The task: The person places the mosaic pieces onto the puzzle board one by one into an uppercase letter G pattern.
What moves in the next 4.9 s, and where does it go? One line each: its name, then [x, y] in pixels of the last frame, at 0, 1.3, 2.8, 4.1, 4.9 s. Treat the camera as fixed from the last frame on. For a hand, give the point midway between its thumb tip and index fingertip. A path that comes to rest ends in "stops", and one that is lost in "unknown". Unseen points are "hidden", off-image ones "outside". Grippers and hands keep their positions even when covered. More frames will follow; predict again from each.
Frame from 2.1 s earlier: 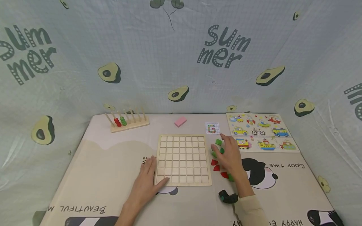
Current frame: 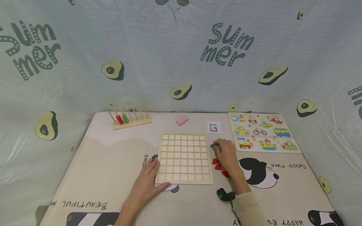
dark green quarter-circle tile: [213, 146] [181, 141] [171, 142] stops
right hand: [211, 145] [180, 139] [169, 141] [178, 140] [192, 137]

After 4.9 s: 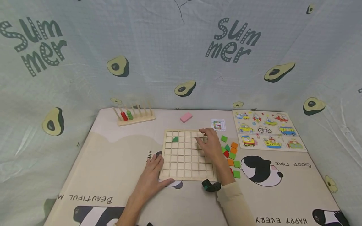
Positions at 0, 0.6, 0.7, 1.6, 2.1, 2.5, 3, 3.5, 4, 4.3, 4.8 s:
light green square tile: [224, 139] hidden hidden [224, 139] [224, 138] [224, 138] [222, 136] [218, 134] [208, 134] [202, 134] [190, 135]
right hand: [196, 134] [210, 132] [213, 132] [222, 136] [221, 138] [221, 137] [220, 137] [216, 134] [207, 133] [200, 133] [188, 135]

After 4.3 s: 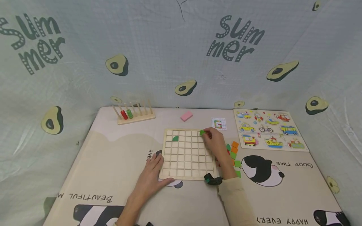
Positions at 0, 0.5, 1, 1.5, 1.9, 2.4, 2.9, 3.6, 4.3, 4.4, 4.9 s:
light green square tile: [203, 133] [190, 135] [183, 137] stops
right hand: [201, 133] [189, 134] [181, 136] [180, 138] [180, 138] [181, 137] [184, 138] [191, 139] [208, 135] [211, 134] [225, 135]

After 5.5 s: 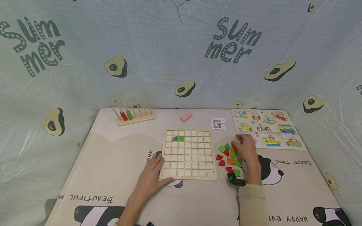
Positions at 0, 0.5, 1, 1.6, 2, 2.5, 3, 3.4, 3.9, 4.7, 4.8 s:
orange square tile: [234, 144] [234, 144] [234, 144] [234, 143] [231, 139] [226, 136] [214, 134] [205, 135] [195, 137] [188, 139] [188, 139]
right hand: [231, 139] [231, 142] [231, 143] [231, 141] [230, 139] [225, 136] [213, 134] [204, 134] [193, 136] [186, 137] [186, 138]

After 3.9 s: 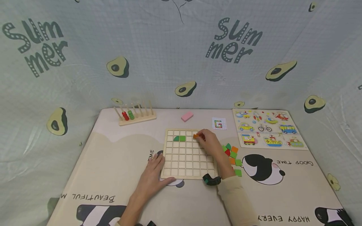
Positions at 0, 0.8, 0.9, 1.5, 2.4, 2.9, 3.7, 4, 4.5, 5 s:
orange square tile: [196, 137] [189, 139] stops
right hand: [194, 136] [188, 137] [187, 137] [187, 137] [193, 138] [199, 137] [215, 136] [219, 138] [222, 143] [222, 144]

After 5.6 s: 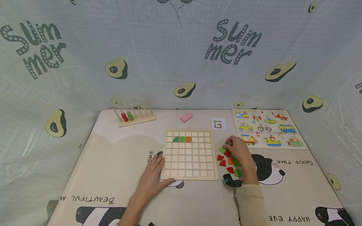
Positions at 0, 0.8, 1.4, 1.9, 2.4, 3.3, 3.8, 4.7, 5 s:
dark green quarter-circle tile: [227, 144] [225, 142] [217, 139] [207, 137] [200, 138] [195, 139] stops
right hand: [222, 145] [222, 142] [212, 139] [203, 137] [197, 138] [192, 139] [191, 139] [193, 138] [195, 140]

